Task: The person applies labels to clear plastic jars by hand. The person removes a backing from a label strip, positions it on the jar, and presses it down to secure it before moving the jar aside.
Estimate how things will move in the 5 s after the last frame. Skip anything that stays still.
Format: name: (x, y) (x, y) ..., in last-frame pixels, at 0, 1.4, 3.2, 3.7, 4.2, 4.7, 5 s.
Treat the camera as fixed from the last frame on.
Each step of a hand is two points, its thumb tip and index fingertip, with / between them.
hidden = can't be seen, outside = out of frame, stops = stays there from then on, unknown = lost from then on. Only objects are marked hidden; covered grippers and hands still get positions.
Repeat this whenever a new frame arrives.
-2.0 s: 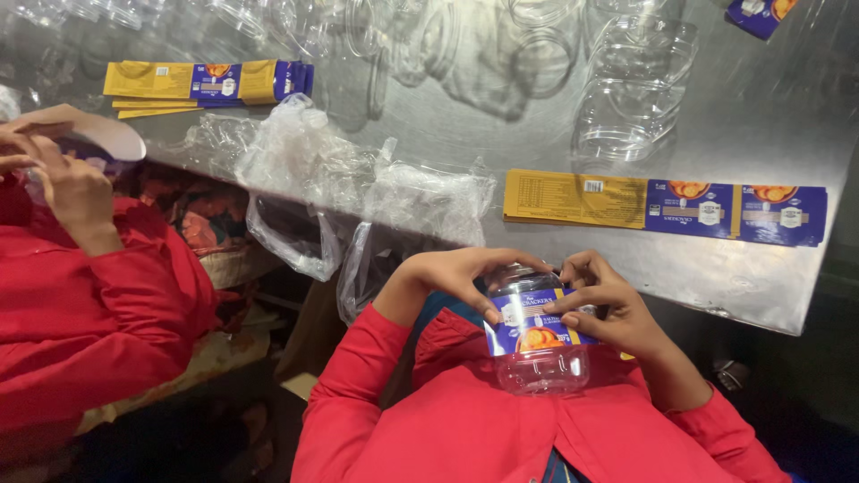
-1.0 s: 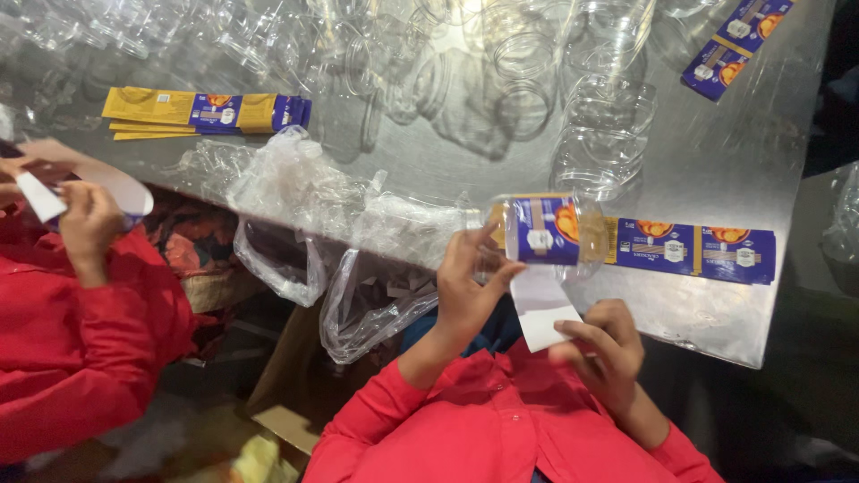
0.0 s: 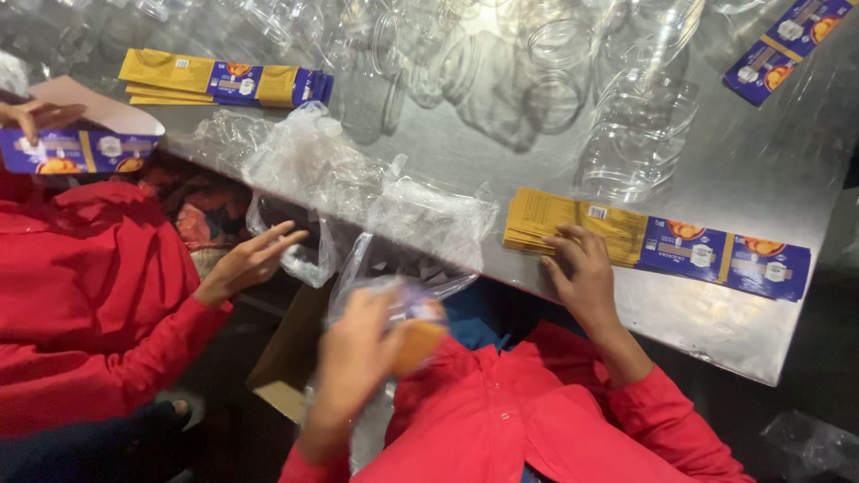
purple and yellow label strip: (654, 244) (641, 243) hidden hidden (620, 266) (576, 346) (584, 343)
left hand: (403, 328)/(394, 290) (537, 275)/(554, 257) unknown
right hand: (543, 259)/(547, 238) (558, 286)/(547, 270) unknown

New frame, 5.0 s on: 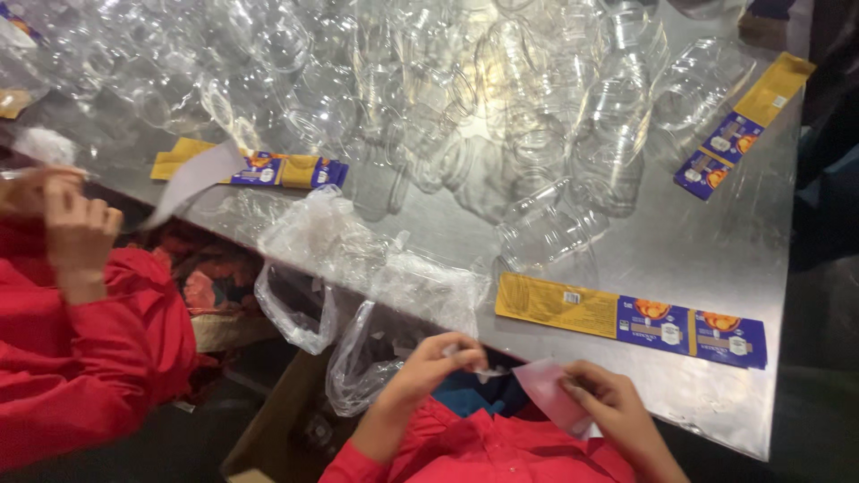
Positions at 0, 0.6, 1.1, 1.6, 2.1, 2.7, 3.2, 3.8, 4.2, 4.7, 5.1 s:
clear plastic jar: (550, 228) (550, 228) (550, 228) (550, 228) (556, 222) (546, 409) (534, 411) (549, 280) (574, 319) (563, 341) (437, 389)
purple and yellow label strip: (554, 393) (588, 402) (574, 413) (559, 425) (656, 425) (540, 413) (534, 415) (541, 304) (575, 333) (580, 346) (453, 397)
left hand: (467, 353)/(475, 356) (490, 349)/(493, 339) (774, 465)/(786, 471) (540, 420)/(565, 393) (516, 264)/(512, 244) (522, 364)/(548, 355) (487, 408)/(531, 359) (524, 312)/(495, 276) (554, 346)/(539, 303) (552, 349)/(559, 318) (435, 384)/(427, 358)
right hand: (567, 389)/(559, 380) (586, 378)/(572, 367) (517, 390)/(503, 371) (550, 391)/(528, 373) (647, 407)/(651, 383) (576, 423)/(569, 406) (559, 422)/(550, 404) (546, 392)/(556, 368) (560, 422)/(584, 392) (588, 354)/(602, 331) (548, 331)/(550, 310)

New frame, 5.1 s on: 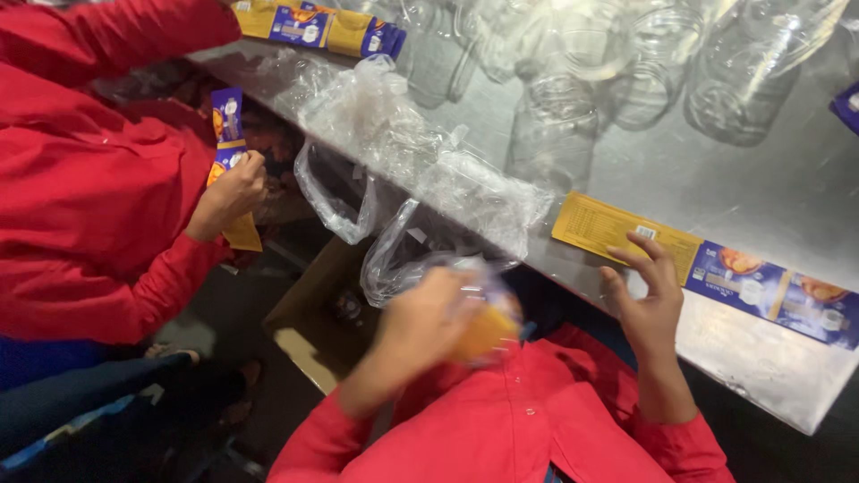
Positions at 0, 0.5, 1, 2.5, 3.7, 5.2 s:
clear plastic jar: (554, 131) (554, 131) (554, 131) (554, 131) (554, 131) (561, 245)
purple and yellow label strip: (698, 266) (695, 271) (593, 257) (577, 347) (581, 330) (730, 364)
left hand: (469, 305)/(465, 278) (471, 265)/(474, 235) (590, 305)/(609, 291) (583, 322)/(581, 298) (492, 280)/(486, 269) (547, 181)/(542, 173)
right hand: (606, 272)/(615, 249) (596, 263)/(598, 255) (598, 326)/(597, 311) (584, 339)/(588, 319) (585, 308)/(569, 299) (729, 343)/(715, 336)

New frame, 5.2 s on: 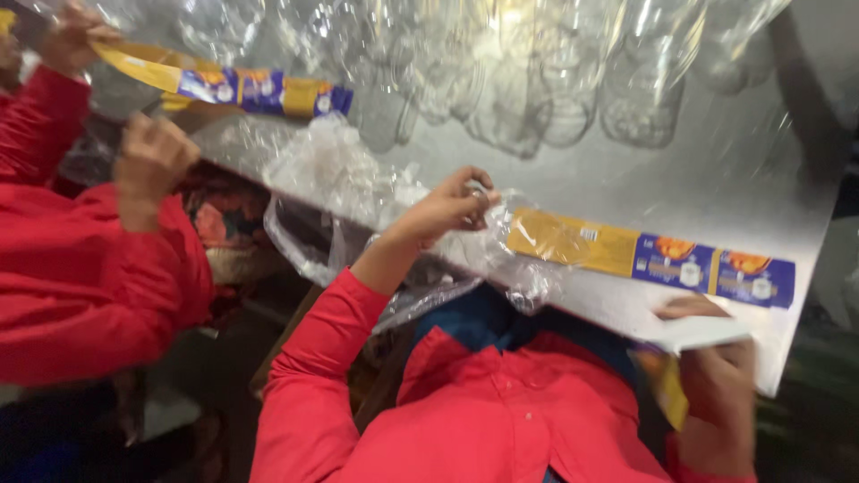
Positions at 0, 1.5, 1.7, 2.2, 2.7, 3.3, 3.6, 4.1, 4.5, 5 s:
clear plastic jar: (517, 255) (479, 365) (476, 368) (480, 372) (491, 359) (518, 316) (537, 351) (549, 366) (554, 364) (553, 283)
purple and yellow label strip: (691, 342) (557, 348) (558, 355) (547, 342) (559, 338) (598, 337) (653, 337) (552, 358) (557, 354) (536, 244)
left hand: (495, 198)/(490, 191) (489, 367)/(527, 368) (482, 370)/(526, 375) (485, 380)/(521, 366) (481, 365)/(504, 370) (474, 293)/(483, 259) (530, 300)/(558, 286) (512, 353)/(580, 304) (508, 351)/(575, 298) (492, 275)/(524, 195)
right hand: (681, 322)/(668, 319) (544, 348)/(535, 350) (541, 344)/(532, 351) (533, 346)/(525, 346) (555, 335)/(544, 335) (639, 312)/(620, 313) (700, 308)/(700, 301) (574, 344)/(572, 325) (580, 339)/(577, 321) (567, 331)/(601, 284)

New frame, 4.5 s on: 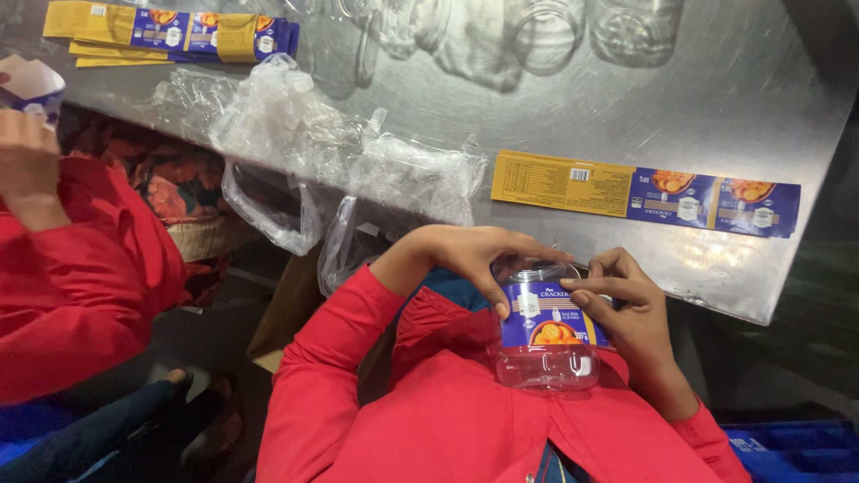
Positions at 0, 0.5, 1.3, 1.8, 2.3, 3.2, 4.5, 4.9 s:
clear plastic jar: (545, 327) (542, 244) (576, 169) (564, 221) (522, 217) hidden hidden hidden
purple and yellow label strip: (548, 315) (522, 204) (580, 186) (567, 221) (531, 216) hidden hidden hidden
purple and yellow label strip: (642, 193) (642, 193) (642, 193) (642, 193) (642, 193) (617, 196) (621, 265) (627, 265)
left hand: (497, 317)/(564, 257) (475, 243)/(506, 151) (560, 216)/(517, 132) (545, 214)/(527, 171) (508, 232)/(481, 179) (447, 215)/(432, 183) (523, 233)/(537, 218) (503, 229)/(503, 215)
right hand: (570, 299)/(567, 280) (557, 290)/(591, 240) (544, 273)/(571, 250) (560, 252)/(586, 245) (550, 219)/(565, 173) (528, 206)/(523, 200) (684, 263)/(701, 243) (737, 246)/(786, 224)

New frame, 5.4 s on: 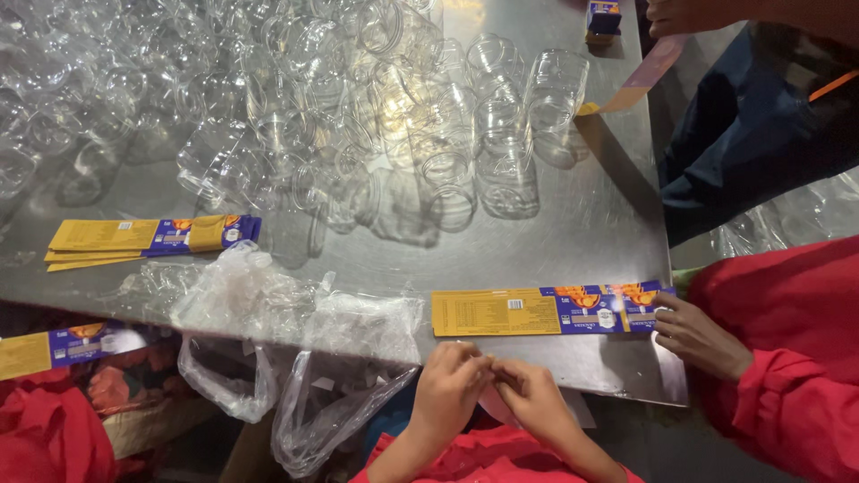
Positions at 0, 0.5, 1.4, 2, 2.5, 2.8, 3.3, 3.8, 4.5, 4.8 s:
clear plastic jar: (295, 225) (295, 225) (295, 225) (263, 193) (469, 420) (468, 426) (466, 385) (455, 288) (485, 335) (457, 330)
purple and yellow label strip: (499, 400) (547, 380) (587, 380) (606, 367) (465, 420) (468, 415) (443, 361) (457, 307) (486, 329) (472, 322)
left hand: (486, 376)/(487, 360) (464, 386)/(467, 391) (338, 336)/(332, 344) (264, 210)/(270, 198) (432, 374)/(467, 357) (424, 427)/(470, 359) (419, 384)/(430, 324) (452, 319)/(410, 284) (481, 335)/(450, 299) (465, 344)/(436, 307)
right hand: (500, 384)/(492, 371) (545, 353)/(533, 345) (612, 357)/(604, 352) (624, 354)/(619, 351) (496, 412)/(484, 398) (499, 412)/(487, 397) (511, 406)/(495, 357) (484, 380)/(493, 367) (498, 338)/(513, 331) (491, 326)/(490, 289)

